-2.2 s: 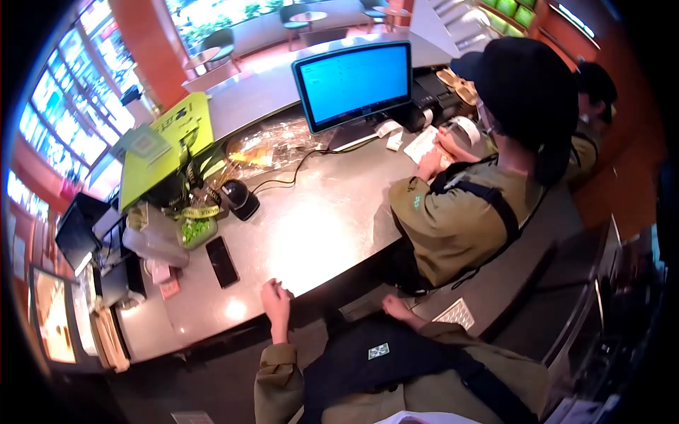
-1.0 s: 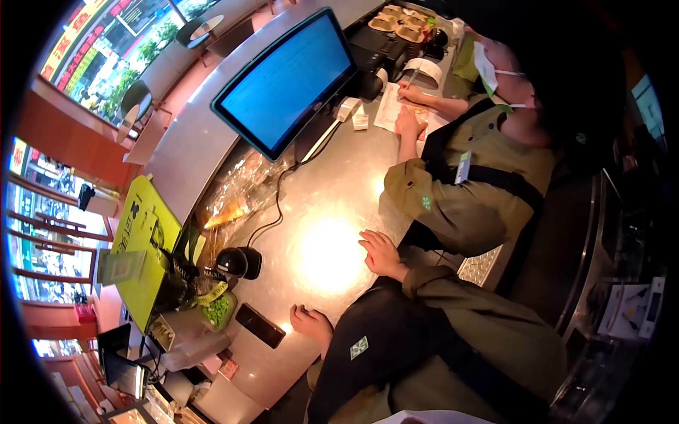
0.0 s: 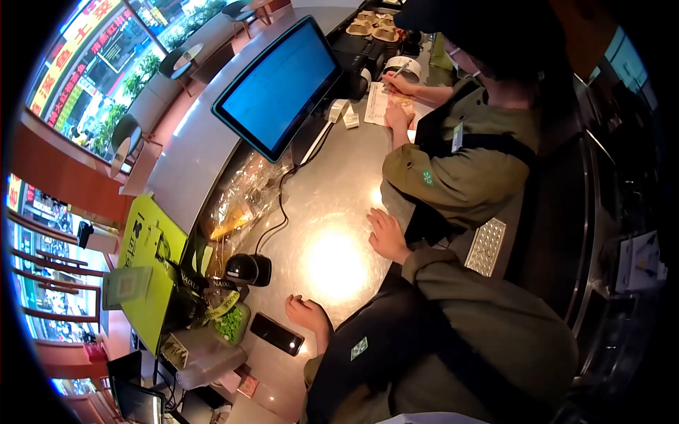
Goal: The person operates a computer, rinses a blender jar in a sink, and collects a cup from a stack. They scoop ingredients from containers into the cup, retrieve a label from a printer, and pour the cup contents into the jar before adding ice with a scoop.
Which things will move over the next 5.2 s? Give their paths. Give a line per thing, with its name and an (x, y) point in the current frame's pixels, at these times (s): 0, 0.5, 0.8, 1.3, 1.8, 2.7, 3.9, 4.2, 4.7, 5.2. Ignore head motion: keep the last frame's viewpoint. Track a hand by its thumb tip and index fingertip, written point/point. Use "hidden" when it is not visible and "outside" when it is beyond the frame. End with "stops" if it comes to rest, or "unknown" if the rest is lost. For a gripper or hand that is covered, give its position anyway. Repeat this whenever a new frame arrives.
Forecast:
left hand: (304, 303)/(301, 299) (304, 302)/(299, 296) (305, 301)/(301, 297) (305, 301)/(302, 297) (303, 302)/(298, 297) (371, 420)/(375, 417) (326, 271)/(319, 257) (324, 269)/(320, 257) unknown

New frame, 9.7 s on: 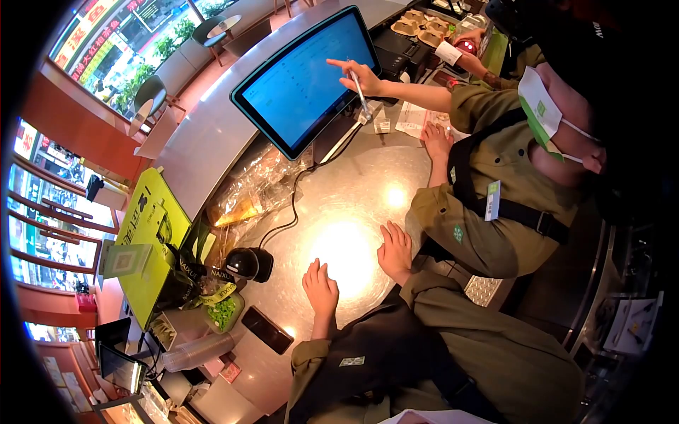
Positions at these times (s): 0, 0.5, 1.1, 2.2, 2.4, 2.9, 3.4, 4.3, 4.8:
right hand: (384, 244)/(385, 227) (384, 244)/(385, 227) (383, 244)/(384, 227) (388, 254)/(384, 244) (415, 282)/(403, 272) (485, 316)/(486, 315) (468, 314)/(466, 315) (475, 341)/(472, 340) (527, 392)/(519, 392)

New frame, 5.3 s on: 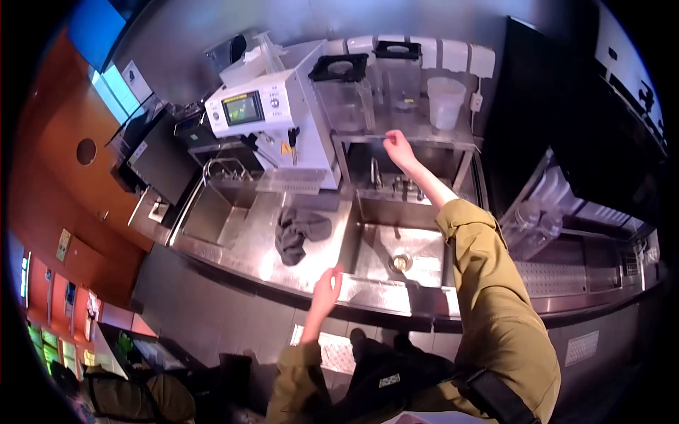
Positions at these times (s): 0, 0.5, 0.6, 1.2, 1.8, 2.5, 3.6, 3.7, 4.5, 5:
clear blender jar: (346, 104) (353, 102) (359, 122) (382, 225) (410, 231) (476, 279) hidden hidden (643, 246) (643, 245)
black square blender lid: (339, 68) (343, 72) (345, 90) (328, 245) (294, 240) (299, 248) stops
left hand: (341, 274)/(340, 269) (342, 86)/(340, 78) (345, 104)/(341, 99) (323, 248)/(322, 241) (313, 240)/(312, 230) (481, 280)/(485, 275) unknown
right hand: (384, 141)/(387, 135) (363, 111)/(369, 107) (376, 118)/(380, 112) (382, 219)/(389, 204) (407, 218)/(417, 204) (487, 316)/(498, 319) unknown

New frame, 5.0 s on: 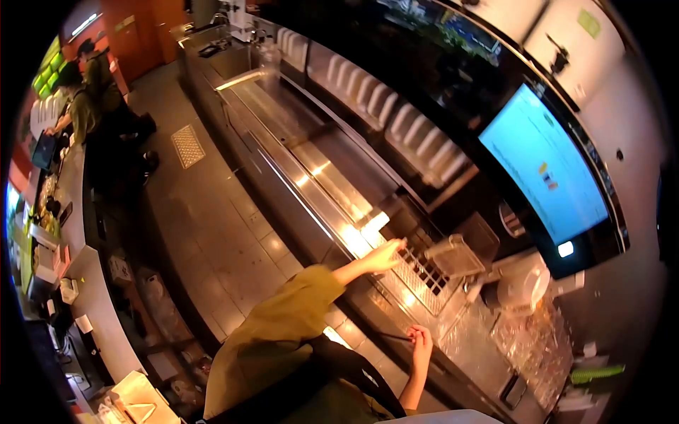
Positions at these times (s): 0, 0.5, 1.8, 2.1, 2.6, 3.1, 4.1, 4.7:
translucent white measuring pitcher: hidden hidden (291, 10) (252, 18) (227, 36) (230, 73) (393, 252) (470, 317)
left hand: (398, 261)/(398, 246) (204, 227)/(205, 231) (183, 99)/(180, 104) (205, 57)/(206, 59) (212, 59)/(214, 62) (232, 80)/(229, 85) (386, 242)/(379, 241) (455, 313)/(451, 318)
right hand: (416, 331)/(411, 327) (245, 187)/(243, 189) (281, 12)/(281, 14) (256, 9)/(255, 14) (228, 44)/(229, 47) (219, 84)/(225, 80) (219, 302)/(216, 298) outside

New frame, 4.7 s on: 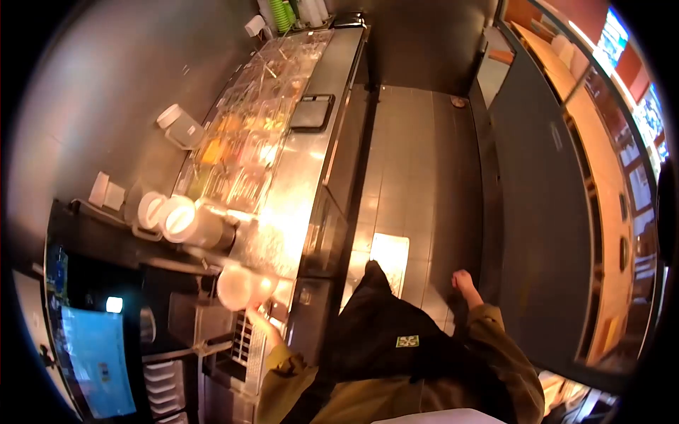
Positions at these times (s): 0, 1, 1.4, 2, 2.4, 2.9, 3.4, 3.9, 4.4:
translucent white measuring pitcher: (244, 287) (249, 243) (251, 225) stops
frosted plastic cup with logo: hidden hidden (301, 6) (301, 6) (300, 3) outside outside outside (316, 18)
left hand: (252, 300)/(258, 298) (392, 95)/(388, 101) (386, 64)/(382, 70) outside outside/(292, 1) outside outside outside (323, 7)/(312, 10)
right hand: (454, 274)/(453, 279) (465, 113)/(465, 114) (404, 17)/(402, 19) (384, 24)/(385, 26) outside/(391, 1) outside/(391, 1) outside (379, 10)/(382, 10) (365, 25)/(369, 24)

